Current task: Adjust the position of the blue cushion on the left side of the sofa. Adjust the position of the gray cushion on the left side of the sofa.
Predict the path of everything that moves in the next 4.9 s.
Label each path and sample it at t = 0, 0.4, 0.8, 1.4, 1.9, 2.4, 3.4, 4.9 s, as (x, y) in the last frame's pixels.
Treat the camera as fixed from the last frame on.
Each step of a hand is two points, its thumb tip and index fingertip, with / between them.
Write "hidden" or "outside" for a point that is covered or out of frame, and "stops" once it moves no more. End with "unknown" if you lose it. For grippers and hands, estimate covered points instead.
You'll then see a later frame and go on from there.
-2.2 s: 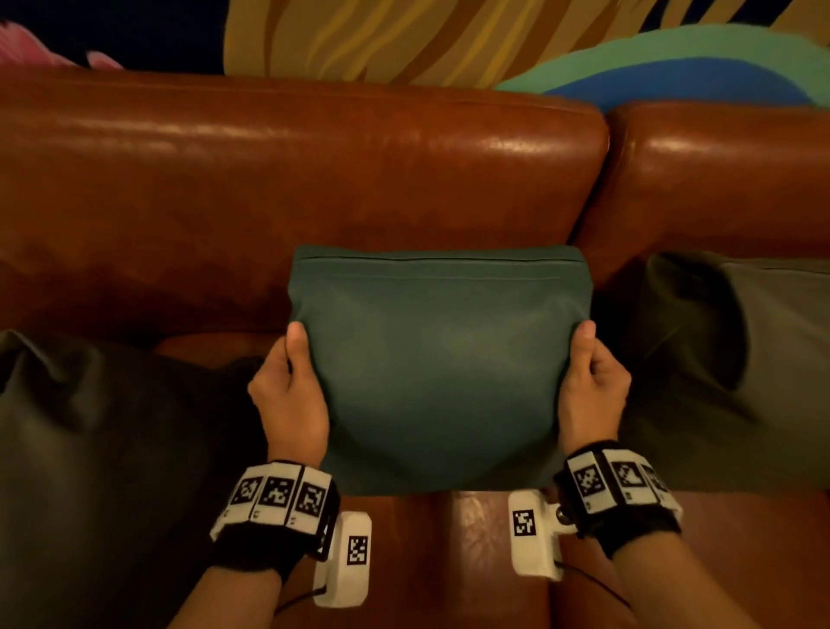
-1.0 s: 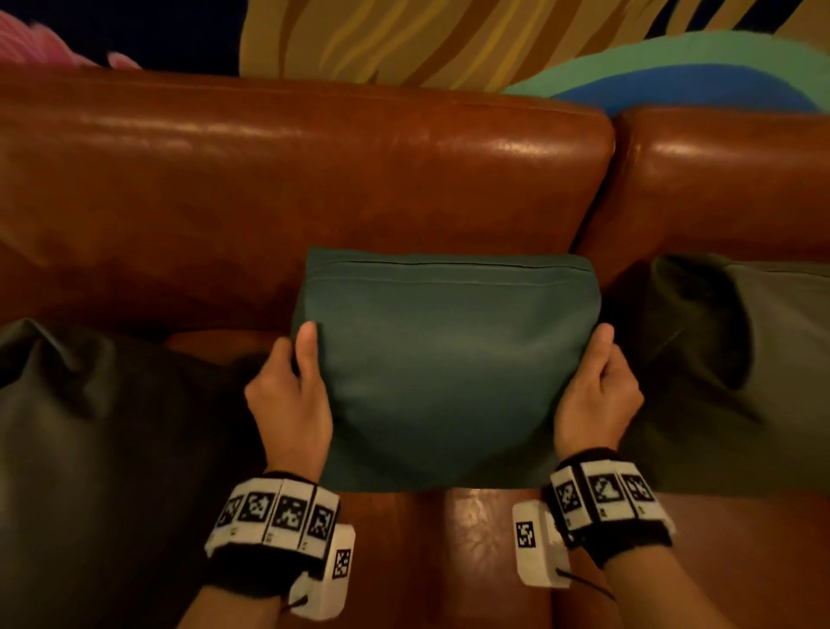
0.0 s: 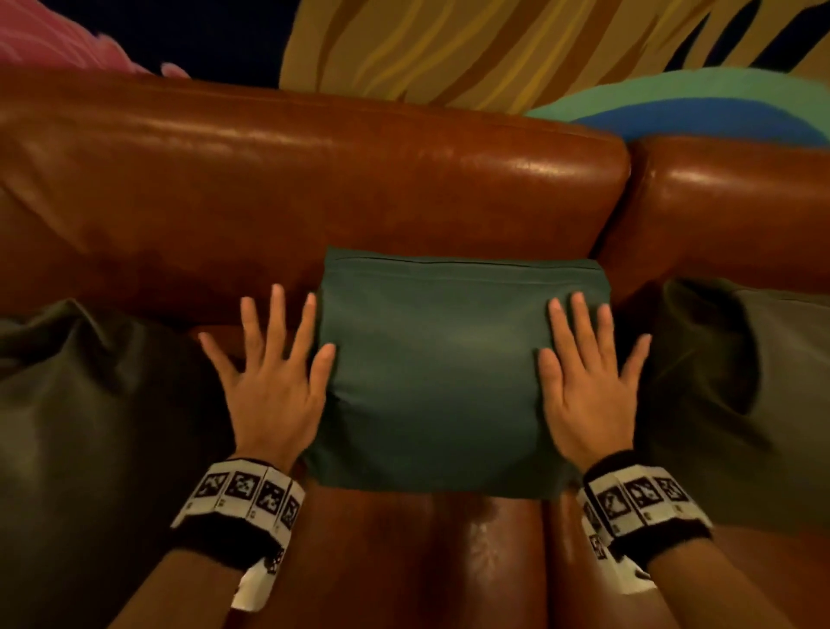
gray zippered cushion: (84, 447) (84, 447) (84, 447) (53, 469) (95, 446) (71, 503) (68, 499) (35, 513)
left hand: (326, 344)/(309, 301) (59, 520)/(73, 484) outside outside outside outside outside outside
right hand: (547, 347)/(561, 304) (376, 396)/(360, 391) (40, 347)/(36, 334) outside (85, 290)/(93, 300) outside outside outside

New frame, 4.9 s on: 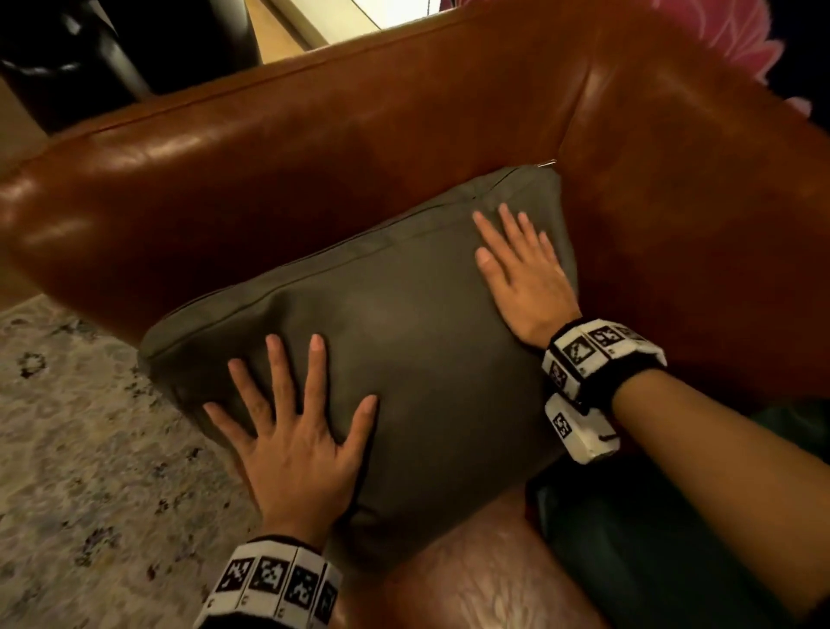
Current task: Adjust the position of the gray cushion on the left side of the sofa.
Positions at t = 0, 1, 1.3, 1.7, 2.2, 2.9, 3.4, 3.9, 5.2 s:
gray zippered cushion: (389, 370) (404, 390) (381, 358) (402, 398) (417, 373) (393, 393) (427, 438) (418, 420) (405, 396)
left hand: (368, 396)/(316, 334) (374, 435)/(321, 379) (418, 482)/(411, 431) (248, 442)/(161, 404) (230, 356)/(215, 358) (191, 360)/(148, 396) (111, 447)/(162, 453) (202, 382)/(197, 391) (170, 393)/(186, 419)
right hand: (471, 256)/(466, 217) (548, 384)/(561, 327) (521, 394)/(527, 349) (586, 343)/(598, 310) (266, 363)/(261, 324) (517, 212)/(556, 213) (632, 206)/(628, 209) (557, 245)/(591, 242) (558, 265)/(585, 276)

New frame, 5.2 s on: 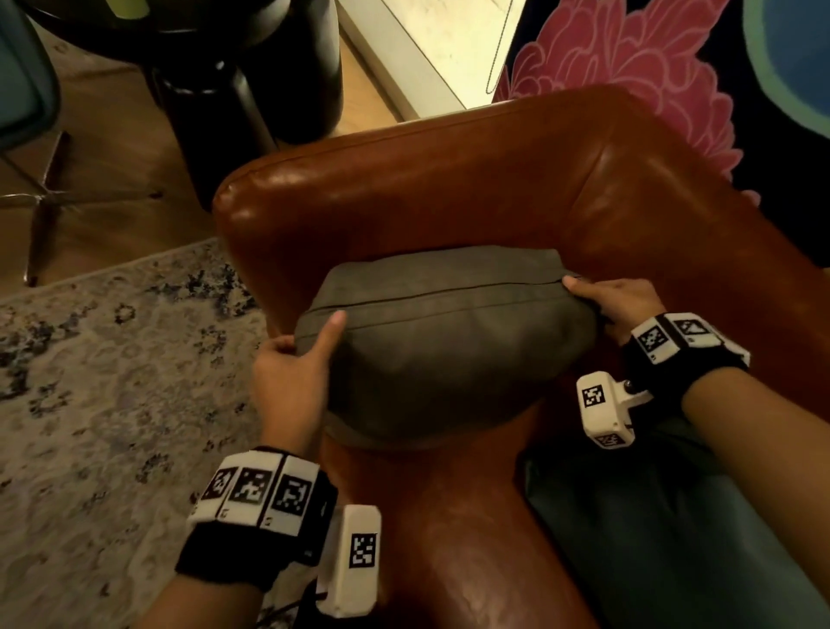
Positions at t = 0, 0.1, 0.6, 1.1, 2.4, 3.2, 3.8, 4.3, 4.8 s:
gray zippered cushion: (447, 344) (450, 348) (462, 346) (459, 344) (451, 345) (443, 353) (455, 335) (451, 347) (462, 361)
left hand: (332, 307)/(314, 336) (349, 312)/(319, 337) (357, 324)/(347, 309) (321, 352)/(337, 354) (361, 345)/(368, 359) (344, 356)/(325, 336) (353, 283)/(357, 298) (344, 265)/(323, 273) (362, 292)/(354, 310)
right hand: (558, 281)/(576, 291) (564, 281)/(576, 287) (553, 279)/(556, 288) (578, 272)/(570, 276) (572, 291)/(564, 298) (552, 294)/(547, 297) (558, 233)/(556, 234) (532, 208)/(552, 224) (532, 249)/(560, 261)

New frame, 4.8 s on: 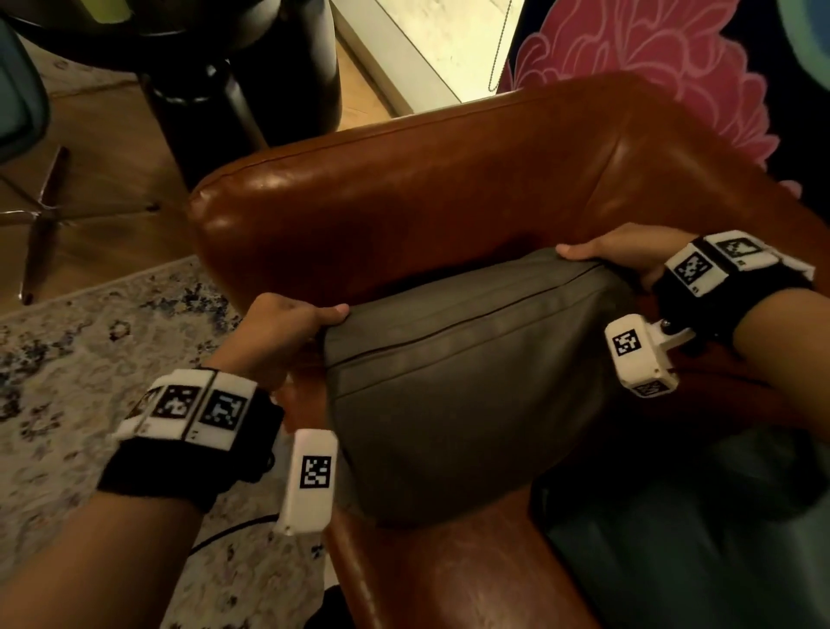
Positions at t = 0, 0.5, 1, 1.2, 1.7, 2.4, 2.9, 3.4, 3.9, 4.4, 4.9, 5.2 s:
gray zippered cushion: (467, 383) (461, 365) (459, 361) (448, 360) (441, 355) (455, 356) (450, 364) (446, 356) (442, 359) (434, 352) (445, 360) (441, 382)
left hand: (351, 307)/(342, 328) (363, 353)/(374, 357) (375, 389)/(373, 410) (362, 391)/(362, 420) (344, 378)/(349, 406) (390, 351)/(352, 317) (321, 337)/(349, 361) (361, 323)/(364, 348) (353, 326)/(358, 354) (347, 375)/(335, 388) (337, 355)/(352, 374) (320, 374)/(319, 362)
right hand: (544, 253)/(574, 266) (576, 289)/(575, 298) (583, 291)/(570, 296) (561, 279)/(552, 283) (528, 331)/(536, 290) (461, 319)/(458, 271) (493, 282)/(492, 247) (480, 268)/(482, 235) (516, 284)/(518, 250) (537, 343)/(545, 306) (578, 247)/(571, 285) (576, 285)/(568, 294)

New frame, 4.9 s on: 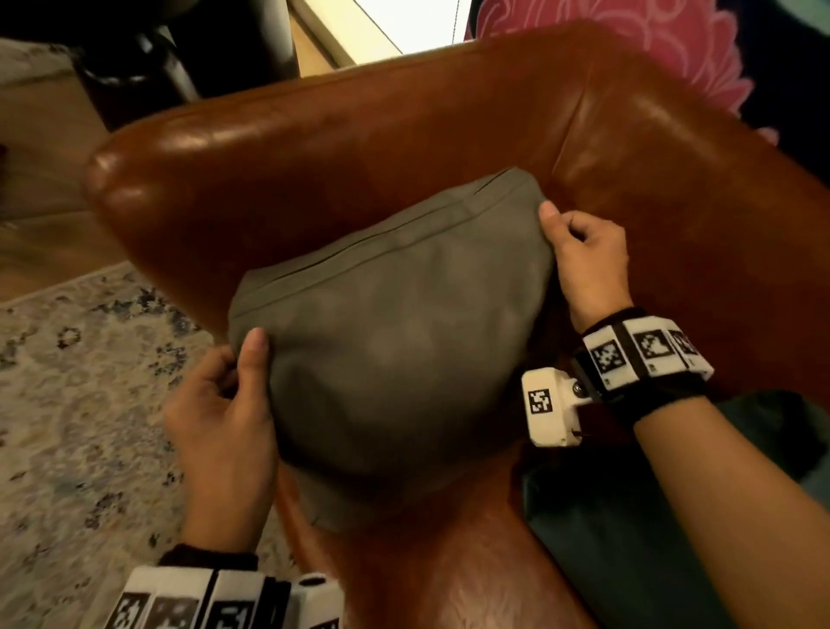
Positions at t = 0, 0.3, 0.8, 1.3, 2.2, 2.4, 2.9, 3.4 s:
gray zippered cushion: (396, 337) (395, 364) (388, 381) (391, 370) (383, 377) (381, 382) (388, 380) (391, 381)
left hand: (258, 335)/(280, 357) (241, 360)/(247, 347) (272, 392)/(289, 394) (234, 290)/(245, 318) (224, 345)/(240, 356) (277, 406)/(260, 440) (276, 429)/(267, 457) (361, 465)/(353, 411)
right hand: (543, 203)/(538, 249) (543, 248)/(537, 260) (522, 265)/(506, 271) (481, 207)/(501, 219) (516, 233)/(509, 249) (505, 285)/(509, 287) (530, 299)/(523, 301) (371, 460)/(351, 418)

